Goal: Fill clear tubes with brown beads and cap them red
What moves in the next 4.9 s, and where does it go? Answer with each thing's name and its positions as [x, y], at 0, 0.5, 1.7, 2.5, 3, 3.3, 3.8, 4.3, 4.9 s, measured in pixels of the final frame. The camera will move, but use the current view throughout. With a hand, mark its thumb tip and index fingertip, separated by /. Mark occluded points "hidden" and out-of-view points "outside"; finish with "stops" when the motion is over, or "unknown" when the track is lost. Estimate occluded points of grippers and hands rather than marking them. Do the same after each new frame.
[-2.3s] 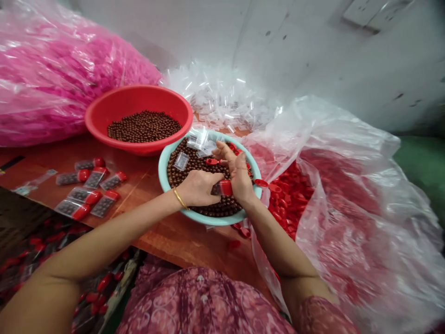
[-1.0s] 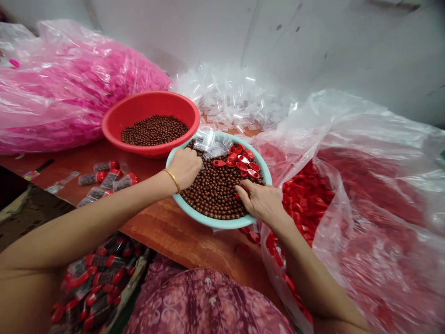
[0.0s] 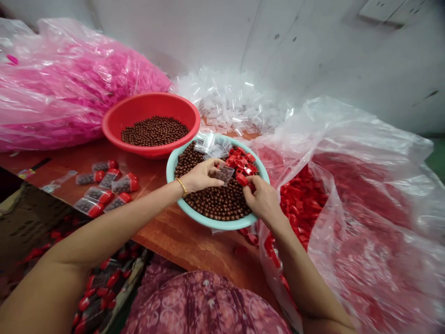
clear plastic tube: [223, 173] [224, 176] [219, 174] [220, 176] [221, 177] [218, 174] [219, 178] [223, 190] [163, 185]
red plastic cap: [242, 179] [241, 167] [226, 168] [226, 171] [226, 171] [224, 169] [225, 175] [231, 189] [174, 182]
left hand: [226, 186]/[228, 168] [229, 184]/[230, 178] [224, 184]/[223, 176] [221, 184]/[218, 182] [222, 186]/[222, 182] [222, 182]/[218, 182] [221, 186]/[217, 185] [224, 196]/[224, 188] [167, 186]/[160, 192]
right hand: [246, 185]/[243, 184] [233, 176]/[229, 171] [230, 175]/[222, 162] [227, 175]/[220, 165] [229, 174]/[220, 167] [222, 177]/[219, 164] [226, 185]/[220, 168] [239, 155]/[218, 148] [239, 165]/[240, 162]

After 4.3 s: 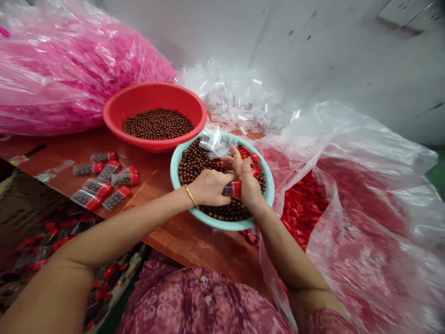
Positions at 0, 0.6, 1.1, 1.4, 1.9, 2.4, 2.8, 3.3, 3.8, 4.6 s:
clear plastic tube: [228, 189] [168, 182] hidden hidden hidden hidden hidden hidden hidden hidden
red plastic cap: [237, 189] [179, 179] hidden hidden hidden hidden hidden hidden hidden hidden
clear plastic tube: hidden hidden hidden hidden [205, 178] [220, 177] [231, 176] [230, 170] [227, 177] [222, 184]
red plastic cap: hidden hidden hidden hidden hidden hidden [246, 171] [256, 166] [247, 171] [240, 170]
left hand: [229, 196]/[229, 187] [172, 183]/[164, 189] [194, 154]/[196, 155] [234, 152]/[224, 143] [210, 172]/[213, 176] [207, 180]/[203, 183] [229, 185]/[232, 181] [238, 182]/[236, 173] [235, 192]/[234, 183] [227, 193]/[226, 188]
right hand: [249, 155]/[226, 146] [246, 165]/[246, 162] [250, 173]/[248, 170] [251, 171]/[249, 170] [251, 172]/[249, 171] [252, 172]/[250, 171] [253, 170]/[254, 170] [255, 168]/[250, 166] [237, 178]/[234, 173] [240, 165]/[235, 178]

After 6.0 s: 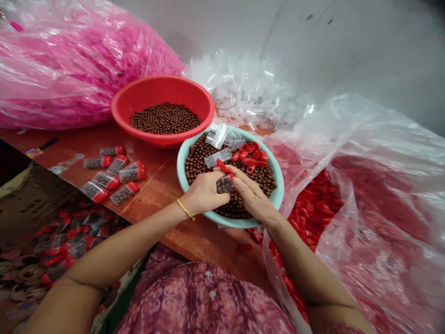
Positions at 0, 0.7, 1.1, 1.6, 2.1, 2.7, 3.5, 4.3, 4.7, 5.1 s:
clear plastic tube: [225, 186] [226, 187] [223, 179] [222, 172] [172, 167] [107, 193] stops
red plastic cap: [225, 170] [237, 186] [233, 174] [230, 167] [183, 159] [117, 185] stops
clear plastic tube: [218, 158] [218, 158] [218, 158] [218, 158] [218, 158] [218, 158] [207, 165] [228, 172] [229, 175] [227, 175]
red plastic cap: hidden hidden hidden hidden hidden hidden hidden [258, 162] [258, 166] [244, 170]
left hand: [226, 191]/[227, 189] [233, 198]/[226, 194] [236, 188]/[227, 184] [227, 174]/[228, 174] [180, 171]/[178, 147] [211, 166]/[208, 158] [209, 167]/[205, 168] [227, 181]/[232, 179] [234, 186]/[235, 175] [230, 186]/[234, 179]
right hand: [232, 179]/[217, 167] [258, 166]/[223, 159] [238, 163]/[230, 162] [216, 188]/[229, 159] [235, 177]/[237, 162] [243, 180]/[236, 180] [248, 142]/[247, 138] [259, 166]/[252, 165] [253, 171]/[251, 167] [245, 173]/[239, 171]

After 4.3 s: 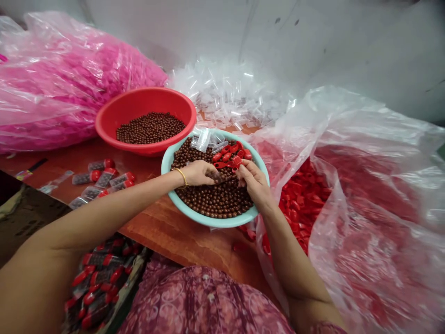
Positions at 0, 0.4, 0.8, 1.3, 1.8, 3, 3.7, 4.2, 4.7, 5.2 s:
clear plastic tube: [215, 174] [211, 177] [208, 178] [207, 179] [204, 181] [208, 199] [103, 197] [100, 192] stops
red plastic cap: [236, 162] [236, 166] [221, 171] [223, 174] [212, 174] [214, 197] [107, 191] [98, 185] stops
clear plastic tube: hidden hidden [186, 174] [186, 174] [186, 174] [186, 174] [186, 174] [196, 175] [217, 170] hidden
left hand: [213, 183]/[218, 181] [216, 187]/[217, 176] [212, 188]/[216, 180] [214, 188]/[215, 183] [213, 189]/[215, 182] [209, 207]/[209, 200] [115, 198]/[107, 194] [199, 176]/[187, 172] [215, 176]/[206, 173] [205, 177]/[205, 182]
right hand: [238, 166]/[234, 165] [233, 171]/[232, 167] [224, 174]/[220, 172] [215, 183]/[218, 178] [216, 175]/[207, 171] [213, 157]/[194, 150] [214, 172]/[212, 166] [227, 170]/[225, 169] [234, 163]/[230, 160] [236, 162]/[231, 159]

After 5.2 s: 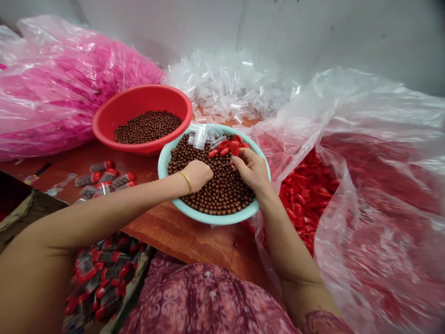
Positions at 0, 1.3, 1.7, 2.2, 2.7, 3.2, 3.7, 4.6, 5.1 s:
clear plastic tube: hidden [188, 168] [195, 175] [195, 175] [186, 170] [189, 171] [193, 177] [186, 175] [198, 190]
red plastic cap: [235, 150] [224, 161] [219, 149] [224, 146] [228, 142] [223, 158] [211, 158] [207, 166] [215, 186]
left hand: [203, 174]/[203, 179] [205, 179]/[205, 167] [206, 182]/[208, 173] [207, 185]/[209, 175] [204, 185]/[204, 168] [205, 182]/[206, 169] [206, 186]/[208, 176] [204, 180]/[204, 175] [212, 198]/[204, 192]
right hand: [232, 157]/[228, 154] [216, 168]/[224, 175] [206, 159]/[210, 164] [208, 154]/[210, 159] [212, 148]/[215, 156] [214, 163]/[218, 169] [199, 166]/[200, 169] [209, 176]/[202, 161] [210, 161]/[207, 174]

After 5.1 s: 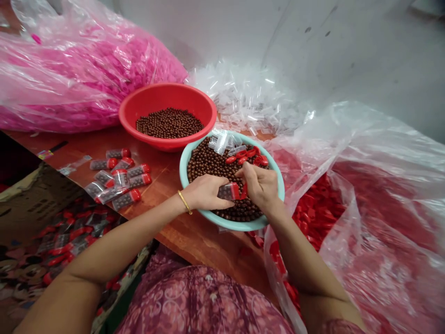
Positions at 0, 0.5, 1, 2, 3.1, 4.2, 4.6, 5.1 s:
clear plastic tube: [227, 192] [221, 194] [188, 190] [120, 181] stops
clear plastic tube: hidden hidden hidden [239, 166] [214, 179] [229, 173] [223, 176] [219, 184]
red plastic cap: hidden hidden hidden [258, 163] [257, 138] [264, 153] [235, 172] [226, 182]
left hand: [231, 202]/[222, 195] [224, 200]/[220, 193] [154, 167]/[151, 162] [246, 173]/[251, 164] [213, 180]/[209, 179] [236, 186]/[233, 174] [230, 184]/[232, 178] [221, 191]/[219, 189]
right hand: [242, 166]/[230, 178] [233, 152]/[214, 145] [254, 170]/[247, 168] [252, 159]/[250, 167] [248, 138]/[249, 148] [263, 158]/[254, 163] [238, 179]/[228, 163] [226, 191]/[221, 178]

